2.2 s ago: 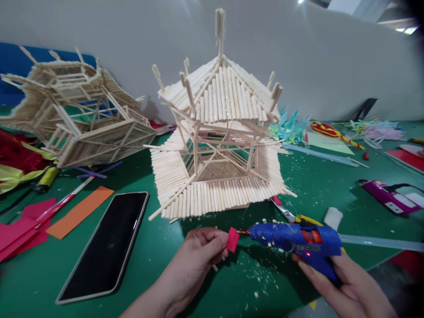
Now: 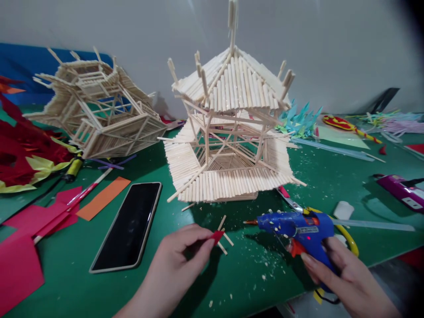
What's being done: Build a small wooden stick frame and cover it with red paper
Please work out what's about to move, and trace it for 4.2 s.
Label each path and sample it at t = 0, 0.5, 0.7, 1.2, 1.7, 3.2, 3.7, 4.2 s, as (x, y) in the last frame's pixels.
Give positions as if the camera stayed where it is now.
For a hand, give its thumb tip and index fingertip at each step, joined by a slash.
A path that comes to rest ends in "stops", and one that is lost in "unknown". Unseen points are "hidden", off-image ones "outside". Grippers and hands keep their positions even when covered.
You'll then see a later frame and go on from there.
blue hot glue gun: (302, 230) (283, 232) (286, 226) (268, 231) (278, 224) hidden hidden hidden
small red paper piece: (217, 236) (247, 271) (252, 272) (259, 266) (259, 254) (229, 238) (230, 241) (230, 242)
left hand: (215, 241)/(223, 242) (230, 282)/(243, 271) (232, 289)/(245, 273) (246, 300)/(253, 275) (241, 275)/(248, 272) (227, 245)/(234, 247) stops
right hand: (303, 259)/(299, 239) (283, 255)/(280, 237) (283, 254)/(281, 237) (267, 257)/(266, 241) (268, 249)/(271, 239) unknown

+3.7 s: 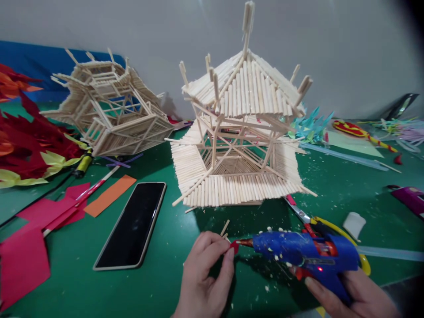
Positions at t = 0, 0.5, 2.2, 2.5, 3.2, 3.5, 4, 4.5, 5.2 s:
blue hot glue gun: hidden hidden (312, 250) (311, 251) (311, 252) (306, 254) (310, 248) (329, 226) (346, 205)
small red paper piece: (234, 248) (234, 249) (234, 247) (234, 247) (235, 248) (234, 248) (234, 246) (229, 241) (239, 245)
left hand: (231, 253)/(238, 254) (230, 253)/(237, 254) (230, 254)/(238, 253) (231, 253)/(238, 253) (231, 255)/(239, 253) (231, 255)/(238, 255) (231, 253)/(238, 256) (228, 243)/(232, 248) (242, 248)/(241, 260)

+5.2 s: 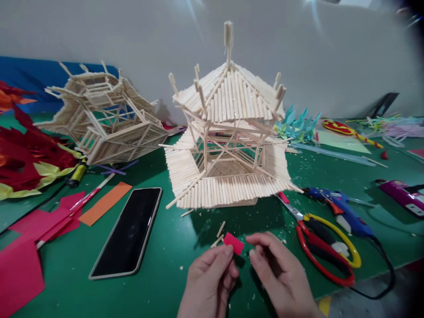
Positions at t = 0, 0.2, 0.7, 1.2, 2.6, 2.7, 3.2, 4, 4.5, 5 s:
small red paper piece: (233, 244) (236, 247) (243, 236) (242, 238) (267, 230) (271, 227) (277, 234) (260, 228) stops
small wooden stick frame: (219, 240) (219, 240) (219, 240) (225, 245) (243, 229) (243, 229) (243, 231) (241, 234) (243, 227) (234, 229)
left hand: (236, 247)/(236, 258) (237, 249)/(239, 256) (211, 251)/(217, 252) (216, 240)/(217, 251) (225, 238)/(228, 247) (231, 241)/(234, 248) (245, 229)/(248, 235) (231, 239)/(239, 240) (229, 231)/(235, 240) (232, 227)/(235, 239)
right hand: (256, 252)/(249, 245) (246, 253)/(243, 258) (253, 238)/(252, 247) (252, 240)/(251, 251) (274, 229)/(270, 234) (279, 230)/(274, 232) (286, 235)/(278, 239) (264, 223)/(262, 230) (270, 228)/(265, 234) (270, 228)/(266, 234)

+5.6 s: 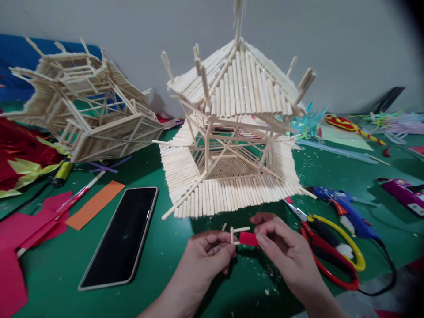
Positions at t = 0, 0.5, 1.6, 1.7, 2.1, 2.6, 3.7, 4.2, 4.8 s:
small red paper piece: (248, 238) (243, 238) (242, 237) (242, 237) (242, 237) (243, 237) (240, 235) stops
right hand: (259, 236)/(259, 245) (253, 234)/(253, 243) (253, 236)/(252, 240) (253, 235)/(253, 240) (246, 238)/(254, 242) (244, 233)/(256, 231) (241, 232)/(250, 225) (242, 234)/(251, 224) (241, 234)/(251, 215)

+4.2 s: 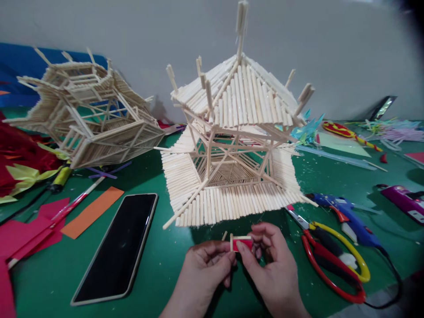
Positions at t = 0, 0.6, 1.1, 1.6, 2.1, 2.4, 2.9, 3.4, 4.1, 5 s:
small red paper piece: (242, 245) (242, 243) (242, 244) (242, 244) (241, 248) (239, 250) (239, 251) (241, 257) (235, 261) (235, 262)
small wooden stick frame: (238, 242) (239, 241) (239, 241) (238, 242) (237, 244) (236, 247) (236, 249) (237, 253) (233, 265) (234, 267)
left hand: (241, 251)/(241, 251) (239, 251)/(239, 261) (238, 250)/(239, 259) (240, 252)/(240, 259) (237, 248)/(234, 244) (233, 248)/(233, 247) (229, 242)/(233, 241) (239, 255)/(243, 260) (235, 250)/(237, 267) (235, 252)/(240, 267)
right hand: (244, 243)/(253, 232) (243, 243)/(252, 223) (243, 246)/(250, 223) (241, 246)/(249, 224) (239, 251)/(246, 224) (237, 254)/(243, 226) (239, 254)/(244, 226) (237, 265)/(238, 227) (242, 264)/(243, 225) (242, 256)/(243, 225)

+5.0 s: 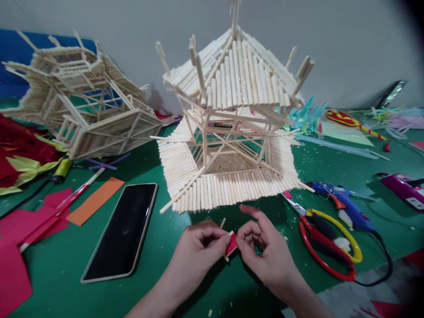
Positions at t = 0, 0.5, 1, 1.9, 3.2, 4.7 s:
small red paper piece: (231, 245) (230, 243) (230, 239) (240, 231) stops
small wooden stick frame: (230, 249) (229, 248) (228, 241) (237, 229) stops
left hand: (231, 236)/(236, 249) (231, 232)/(234, 247) (226, 225)/(231, 240) (238, 238)/(237, 245) (238, 239)/(237, 250) (237, 236)/(236, 246)
right hand: (238, 240)/(240, 211) (240, 237)/(242, 210) (242, 235)/(246, 211) (246, 230)/(244, 221) (241, 231)/(239, 237) (240, 233)/(236, 235)

